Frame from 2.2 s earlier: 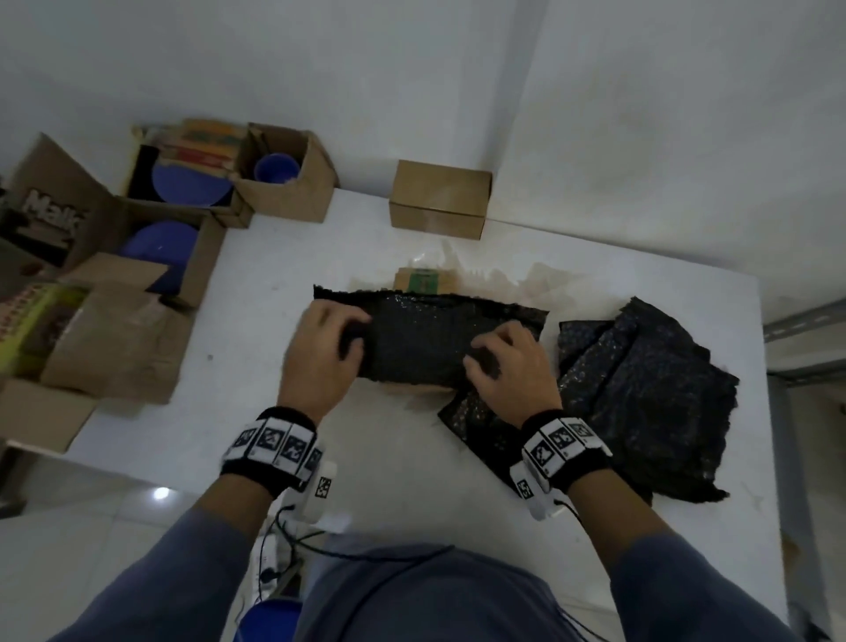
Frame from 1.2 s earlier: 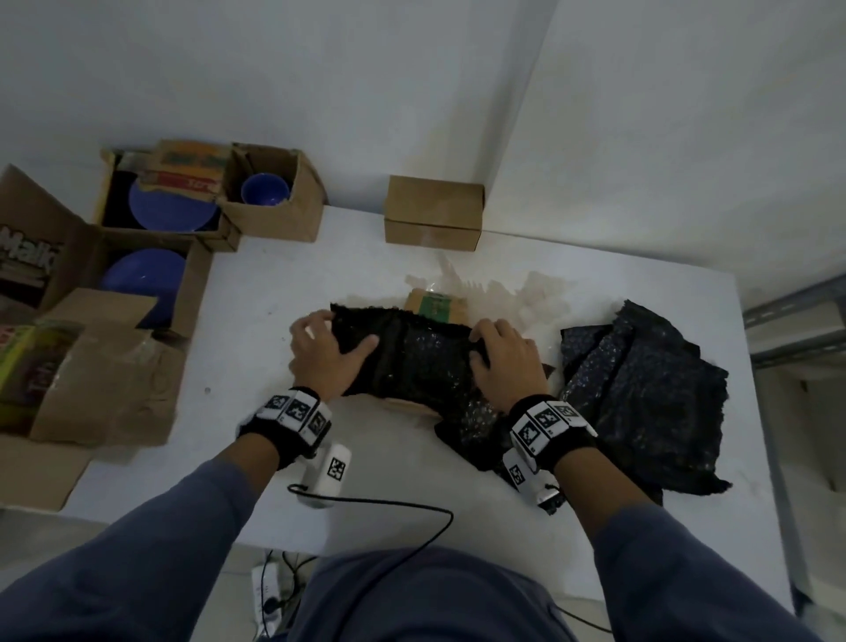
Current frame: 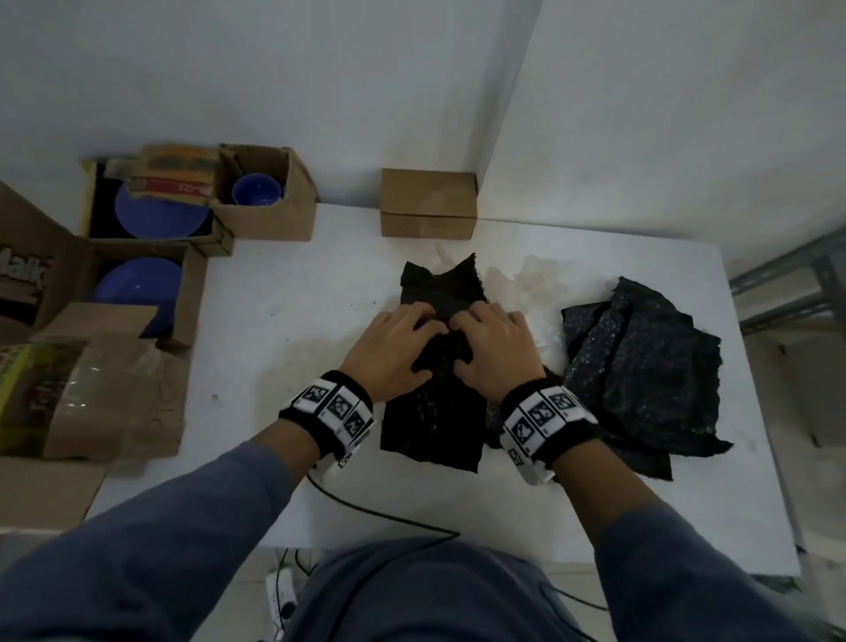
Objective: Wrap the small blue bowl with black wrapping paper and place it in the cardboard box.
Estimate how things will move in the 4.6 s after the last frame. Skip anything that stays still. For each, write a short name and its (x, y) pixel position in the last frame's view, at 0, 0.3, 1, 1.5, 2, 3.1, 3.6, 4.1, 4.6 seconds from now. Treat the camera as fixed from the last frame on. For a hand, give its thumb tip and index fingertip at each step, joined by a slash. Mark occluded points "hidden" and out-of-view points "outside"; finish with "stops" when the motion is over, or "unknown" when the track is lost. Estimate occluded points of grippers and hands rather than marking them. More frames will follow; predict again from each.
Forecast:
left hand: (428, 375)/(439, 327) (420, 380)/(426, 329) (432, 362)/(437, 336) (435, 353)/(438, 333) (423, 360)/(430, 343) (419, 368)/(427, 337) stops
right hand: (459, 362)/(459, 328) (461, 382)/(460, 334) (465, 355)/(460, 347) (458, 354)/(457, 354) (459, 356)/(458, 356) (456, 369)/(454, 349) (455, 368)/(450, 342) (453, 364)/(449, 339) (450, 371)/(450, 336)

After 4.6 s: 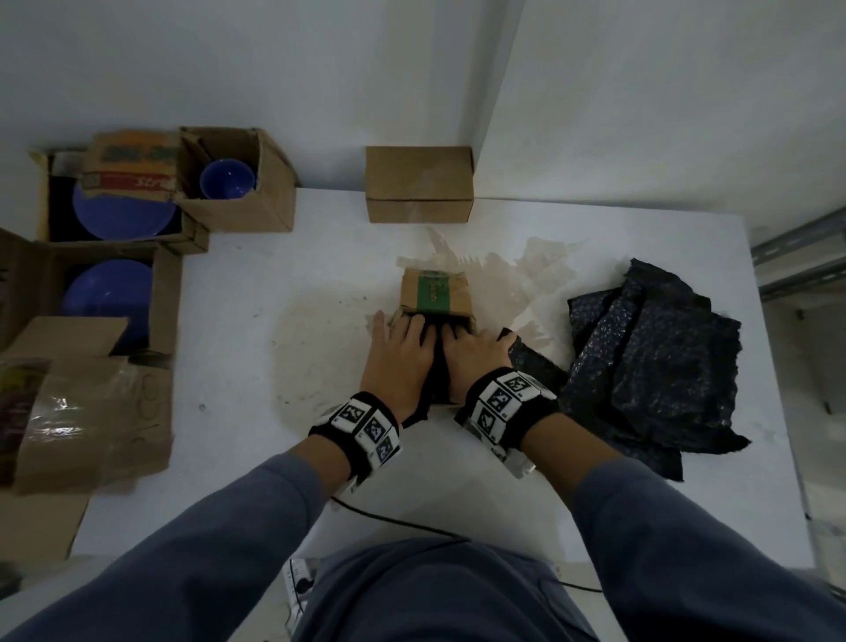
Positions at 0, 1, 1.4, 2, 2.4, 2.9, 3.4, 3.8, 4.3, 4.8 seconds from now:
black bubble wrap sheet: (436, 363) (423, 377) (400, 355) (357, 361) (369, 354) (378, 350) (382, 356) (385, 358) (383, 354) (382, 347)
small cardboard box with green tape: (436, 299) (434, 334) (427, 351) (343, 410) (342, 418) (361, 414) (367, 411) stops
left hand: (415, 375)/(424, 332) (396, 365)/(431, 338) (400, 435)/(402, 406) (316, 374)/(327, 359) (348, 397)/(365, 364) (361, 375)/(370, 347) (368, 381)/(372, 343) (377, 371)/(377, 326) (369, 369)/(377, 324) (374, 388)/(376, 333)
right hand: (446, 375)/(446, 335) (460, 366)/(451, 352) (424, 396)/(440, 390) (388, 387)/(387, 384) (377, 386)/(384, 347) (375, 391)/(386, 354) (378, 395)/(392, 352) (378, 391)/(389, 342) (374, 386)/(388, 338) (373, 396)/(387, 360)

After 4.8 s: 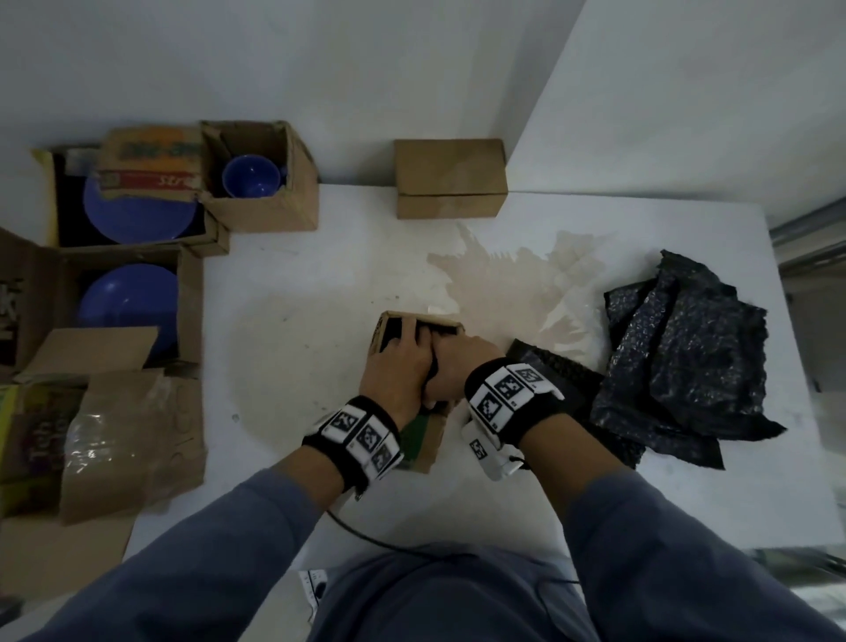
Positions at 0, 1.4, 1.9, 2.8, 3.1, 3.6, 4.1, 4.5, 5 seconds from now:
black bubble wrap sheet: (428, 347) (426, 353) (429, 363) (413, 351) (418, 363) hidden hidden hidden hidden
small cardboard box with green tape: (423, 410) (428, 418) (417, 412) (395, 351) (417, 355) (420, 353) (443, 355) stops
left hand: (422, 389)/(420, 332) (422, 388)/(404, 323) (416, 380)/(414, 335) (356, 359)/(310, 358) (374, 364)/(358, 354) (404, 389)/(402, 349) (433, 411)/(453, 314) (445, 405)/(447, 318) (443, 403)/(446, 317)
right hand: (425, 398)/(432, 360) (423, 394)/(433, 346) (434, 390)/(445, 373) (441, 386)/(445, 373) (446, 358)/(454, 355) (455, 354)/(459, 356) (476, 368)/(473, 370) (470, 364)/(468, 365) (459, 365)/(456, 364)

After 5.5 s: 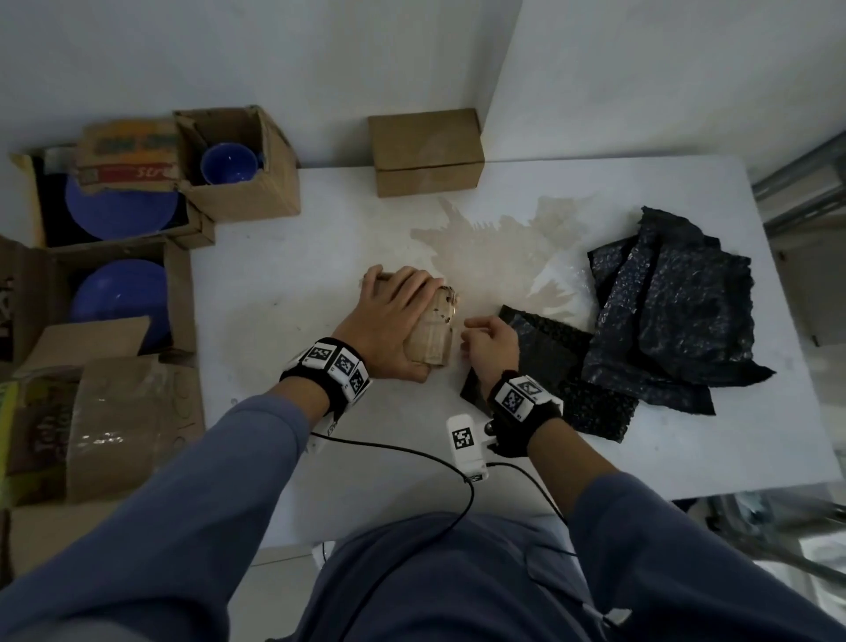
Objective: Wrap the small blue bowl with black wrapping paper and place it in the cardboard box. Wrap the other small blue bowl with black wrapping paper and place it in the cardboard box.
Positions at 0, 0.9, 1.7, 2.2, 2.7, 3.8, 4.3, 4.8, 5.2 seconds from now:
small cardboard box with green tape: (427, 323) (403, 293) hidden hidden hidden (453, 114) stops
cardboard box with orange printed flap: (238, 168) (238, 168) (238, 168) (238, 168) (238, 168) (238, 168) (292, 223) (355, 285) (412, 342)
small blue bowl: (229, 164) (229, 164) (229, 164) (229, 164) (229, 164) (229, 164) (289, 224) (355, 290) (415, 349)
left hand: (433, 375)/(434, 286) (425, 349)/(404, 293) unknown
right hand: (466, 335)/(461, 329) (444, 360)/(447, 354) unknown

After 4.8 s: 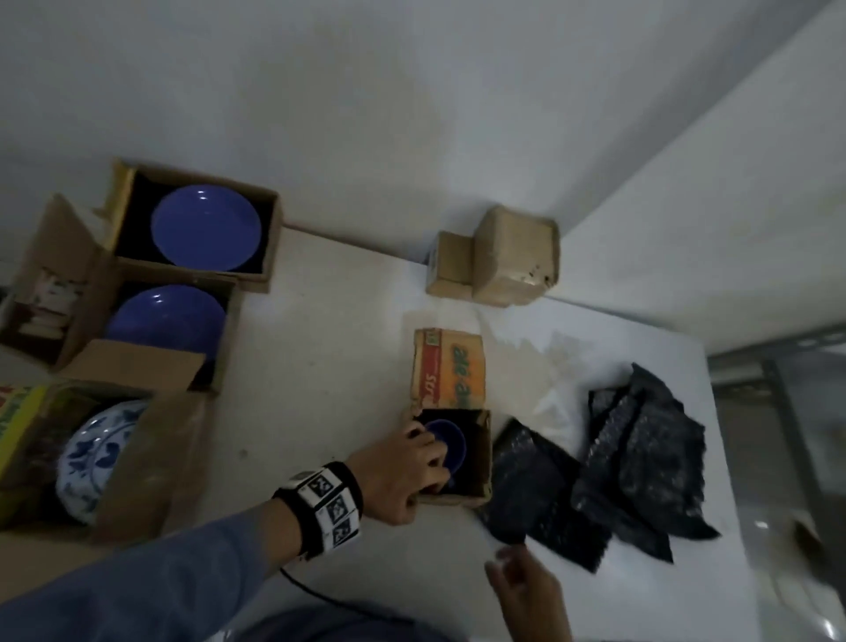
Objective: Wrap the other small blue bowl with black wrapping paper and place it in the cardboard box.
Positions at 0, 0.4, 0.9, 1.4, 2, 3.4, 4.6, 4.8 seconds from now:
cardboard box with orange printed flap: (407, 379) (444, 443) (439, 441) (453, 447) (452, 377) stops
small blue bowl: (406, 381) (448, 451) (453, 450) (485, 458) (490, 464) hidden hidden hidden
black bubble wrap sheet: (539, 492) (539, 492) (539, 492) (542, 479) (608, 451) (634, 434) (476, 448) (479, 450)

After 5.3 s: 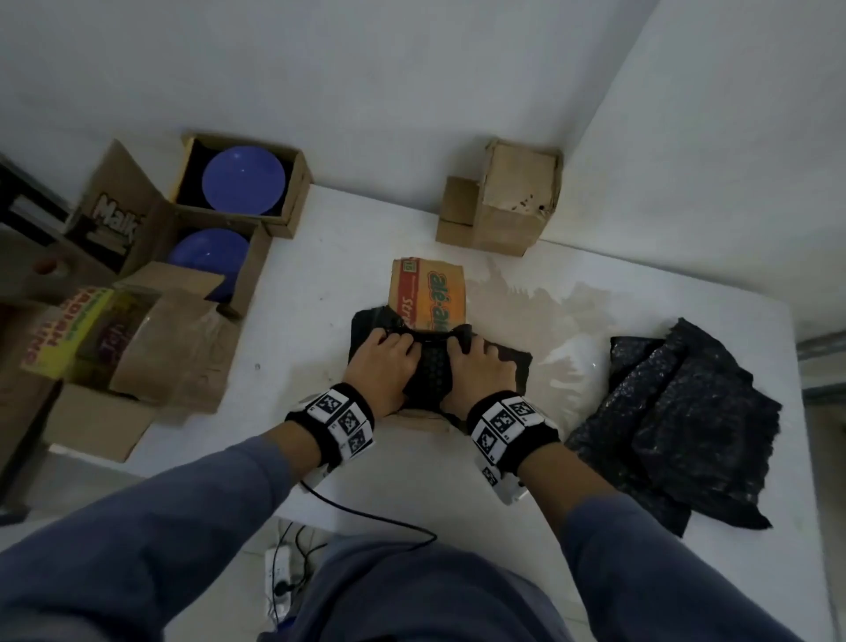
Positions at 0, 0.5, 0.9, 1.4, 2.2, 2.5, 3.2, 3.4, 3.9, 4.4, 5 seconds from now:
cardboard box with orange printed flap: (427, 302) (427, 302) (427, 302) (427, 302) (476, 367) (481, 412) (484, 398) (487, 394) (487, 393) (481, 385) (481, 381)
black bubble wrap sheet: (434, 364) (426, 359) (426, 362) (422, 366) (411, 382) (411, 385) (416, 379) (420, 368) (410, 397) stops
left hand: (407, 390)/(414, 343) (399, 387)/(412, 349) (399, 381)/(422, 344) (403, 383)/(434, 336) (364, 378)/(384, 390) (387, 390)/(415, 371) (402, 394)/(414, 371) (404, 390)/(414, 372) (407, 387)/(412, 378) (404, 389)/(404, 390) (408, 382)/(407, 383)
right hand: (444, 400)/(456, 339) (449, 387)/(456, 345) (447, 382)/(454, 348) (457, 371)/(455, 357) (437, 399)/(454, 404) (419, 397)/(423, 393) (414, 390)/(417, 383) (416, 386)/(418, 387) stops

